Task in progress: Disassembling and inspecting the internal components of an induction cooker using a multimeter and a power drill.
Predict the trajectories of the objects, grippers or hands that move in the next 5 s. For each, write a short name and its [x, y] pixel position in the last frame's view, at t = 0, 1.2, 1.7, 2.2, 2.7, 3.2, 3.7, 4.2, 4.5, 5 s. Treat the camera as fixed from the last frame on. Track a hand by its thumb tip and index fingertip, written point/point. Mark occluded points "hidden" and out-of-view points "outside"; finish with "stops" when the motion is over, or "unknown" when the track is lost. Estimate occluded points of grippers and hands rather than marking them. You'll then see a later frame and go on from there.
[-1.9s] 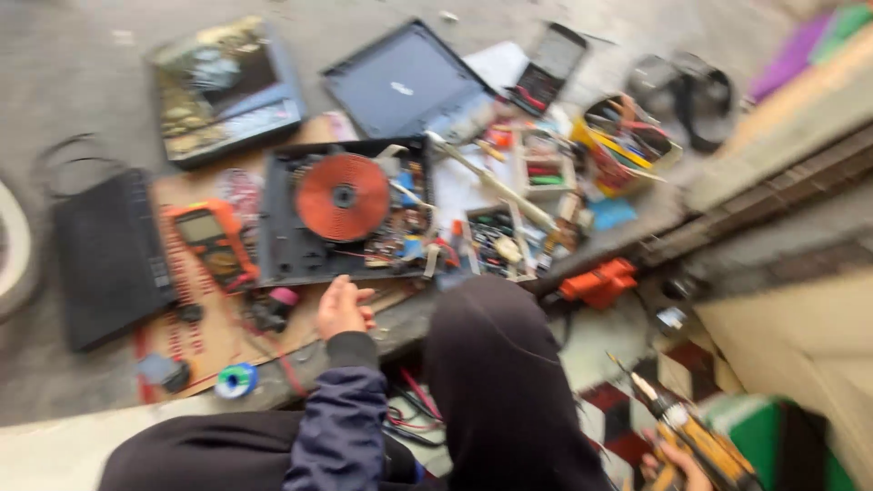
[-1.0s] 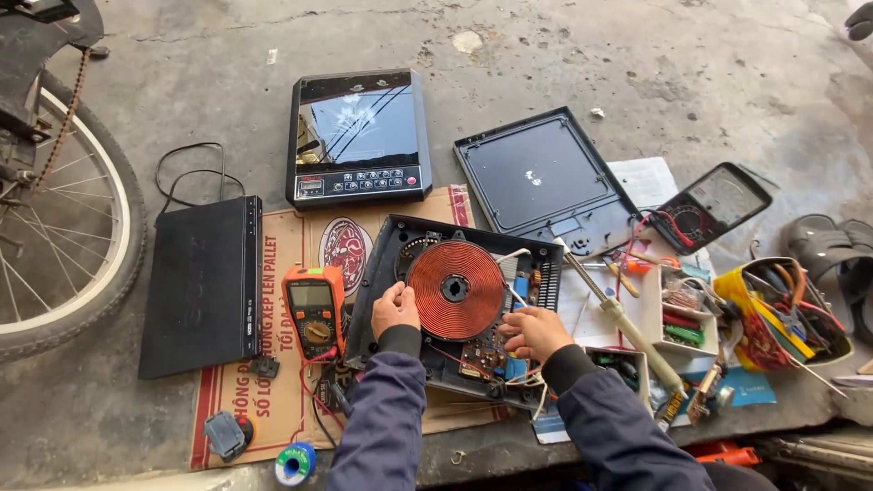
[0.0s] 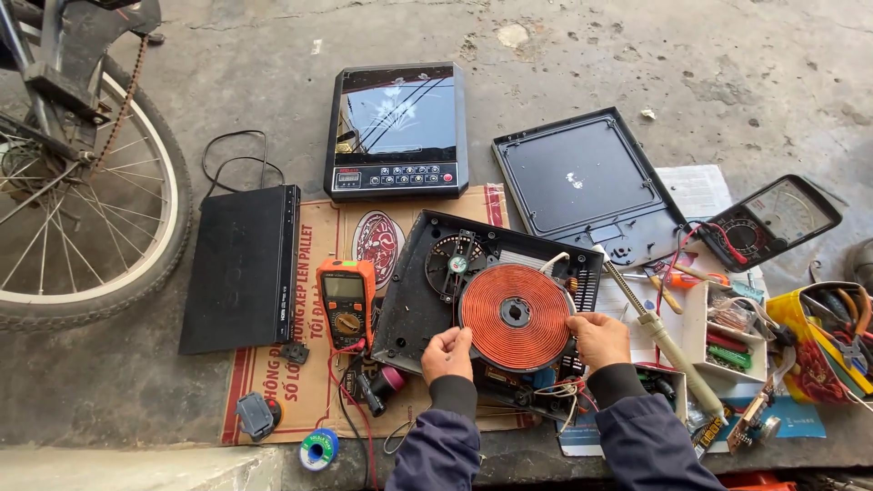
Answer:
round copper induction coil: [514, 314] [512, 314] [509, 309] [507, 303] [500, 301] [491, 299] [496, 300] stops
left hand: [471, 329]/[460, 328] [466, 336]/[458, 335] [465, 327]/[454, 325] [457, 311]/[451, 317] [451, 306]/[446, 308] [441, 303]/[436, 305] [442, 307]/[437, 309] [445, 309]/[438, 317] [437, 320]/[432, 311] [438, 344]/[435, 333]
right hand: [571, 319]/[575, 317] [573, 324]/[570, 324] [565, 328]/[568, 325] [568, 337]/[564, 331] [609, 325]/[602, 315] [592, 335]/[580, 328] [560, 351]/[551, 341] [550, 350]/[547, 351] [552, 353]/[554, 347] [547, 338]/[553, 324]

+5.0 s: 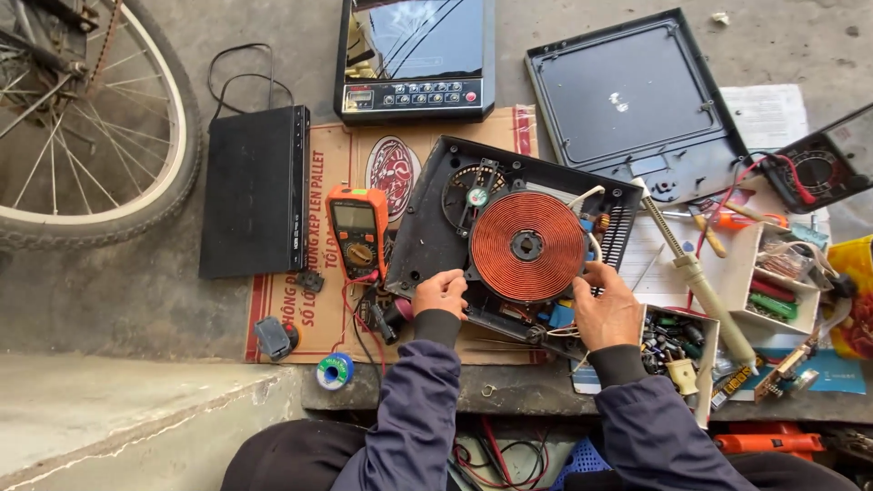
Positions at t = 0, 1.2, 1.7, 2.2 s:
left hand: [460, 283]/[457, 272] [428, 264]/[423, 255] [419, 235]/[411, 240] [438, 209]/[432, 215]
right hand: [578, 282]/[586, 267] [623, 287]/[640, 253] [832, 235]/[840, 217] outside

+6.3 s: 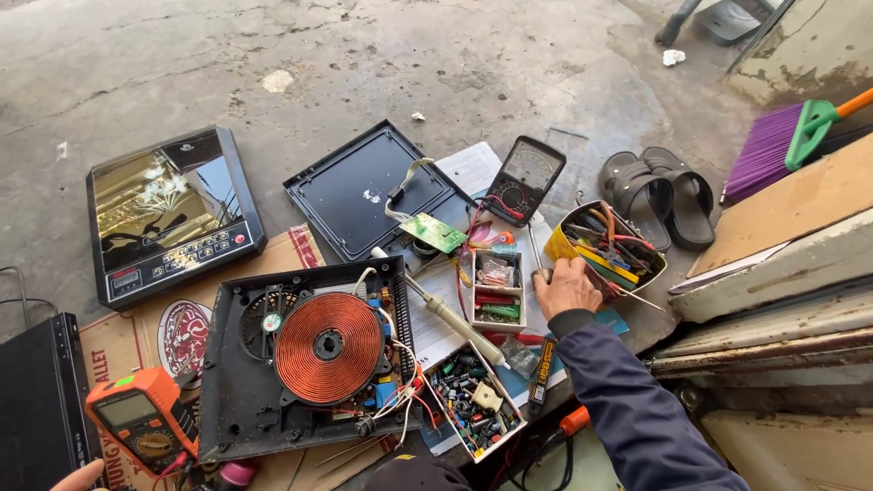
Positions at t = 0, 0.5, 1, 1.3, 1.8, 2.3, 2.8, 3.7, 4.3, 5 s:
yellow tin of hand tools: [607, 250] [607, 250] [607, 250] [607, 250] [607, 250] [593, 241] [590, 264] [606, 279] stops
metal shaft with rotor: [546, 277] [537, 307] outside outside outside stops
right hand: [534, 278]/[559, 270] [535, 306]/[543, 308] outside outside [663, 439]/[675, 433] [644, 269]/[632, 266] [589, 291]/[607, 293] [538, 355]/[525, 361] [512, 458]/[506, 448] [586, 338]/[588, 338]

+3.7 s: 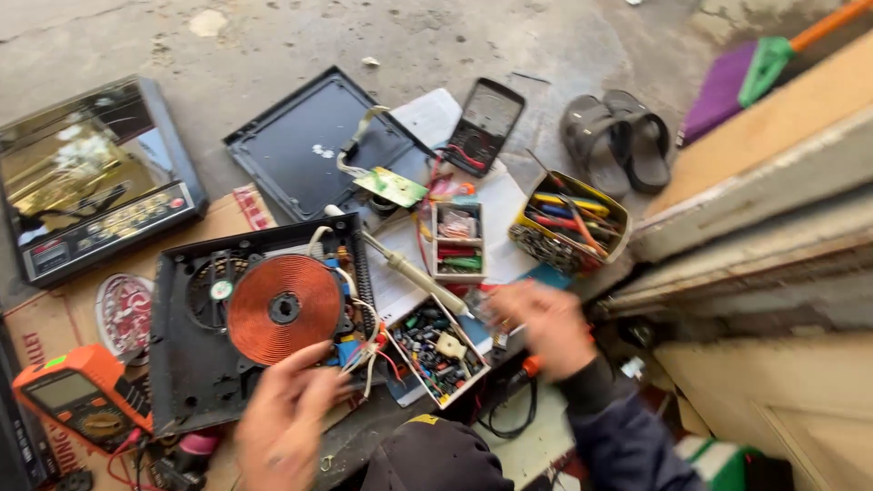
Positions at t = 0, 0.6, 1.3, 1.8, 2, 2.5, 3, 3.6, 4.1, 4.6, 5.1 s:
black smartphone: outside outside outside outside outside [775, 471] outside [793, 490] outside stops
left hand: [332, 381]/[325, 350] [459, 391]/[453, 345] [428, 413]/[417, 384] [397, 451]/[386, 424] [397, 443]/[393, 421] [384, 444]/[387, 433] [370, 453]/[367, 438] [383, 470]/[373, 444] [367, 460]/[365, 443] [354, 461]/[352, 446] [346, 472]/[345, 458]
right hand: [503, 295]/[490, 303] [481, 395]/[475, 387] [550, 278]/[552, 278] [560, 248]/[565, 241] [559, 306]/[563, 304] [742, 478]/[805, 468] outside [754, 489]/outside [738, 452]/[783, 442] [629, 365]/[642, 341] [629, 340]/[649, 324]

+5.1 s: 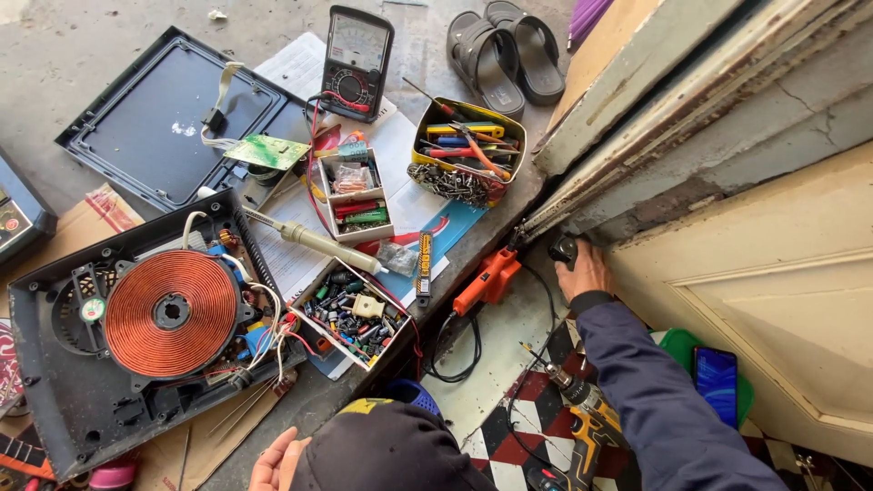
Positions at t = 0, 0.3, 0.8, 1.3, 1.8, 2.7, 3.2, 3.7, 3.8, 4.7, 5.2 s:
small black and silver motor: [563, 251] [561, 248] [500, 316] [406, 353] [379, 364] [398, 384] [553, 269] [553, 252] [551, 254] hidden hidden
small black sensor with white wires: [239, 381] [239, 381] [239, 381] [239, 381] [239, 381] [239, 381] [239, 381] [239, 381] [239, 381] [239, 381] [212, 397]
left hand: [292, 450]/[291, 437] [291, 453]/[289, 442] [365, 369]/[372, 350] [377, 364]/[380, 347] [383, 380]/[367, 343] [396, 409]/[386, 360] [259, 446]/[187, 372] outside outside [291, 455]/[292, 431] [230, 397]/[206, 386]
right hand: [560, 263]/[576, 243] [555, 256]/[572, 242] [499, 339]/[507, 301] [412, 387]/[407, 326] [396, 379]/[393, 314] [420, 354]/[403, 337] [546, 282]/[561, 254] [553, 265]/[562, 244] [551, 262]/[566, 237] [178, 328]/[165, 247] [233, 309]/[233, 266]

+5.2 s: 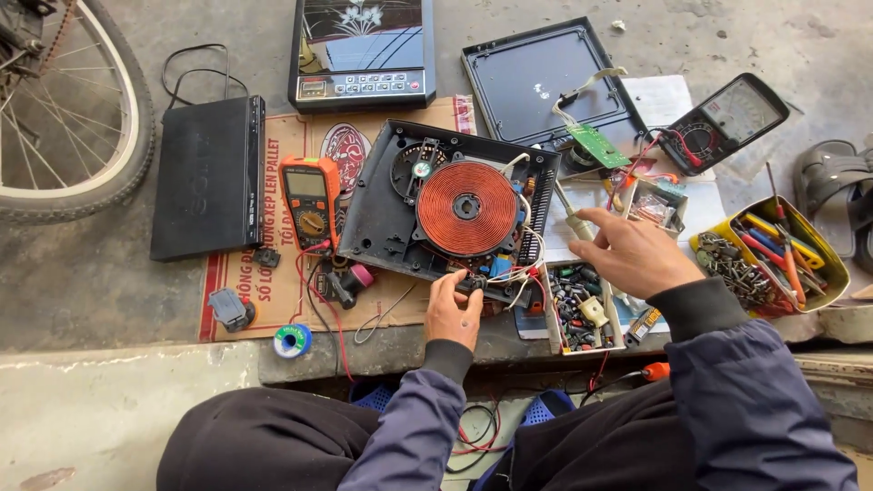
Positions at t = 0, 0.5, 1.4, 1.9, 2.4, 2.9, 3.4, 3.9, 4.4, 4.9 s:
small black sensor with white wires: [468, 285] [470, 287] [490, 298] [491, 295] [480, 285] [475, 270] [468, 222] [455, 227] [454, 238] [470, 277]
left hand: [477, 295]/[463, 275] [486, 292]/[471, 279] [498, 307]/[481, 299] [500, 305]/[484, 298] [488, 297]/[475, 285] [487, 274]/[473, 275] [477, 229]/[465, 224] [463, 232]/[451, 228] [461, 244]/[448, 240] [476, 287]/[466, 275]

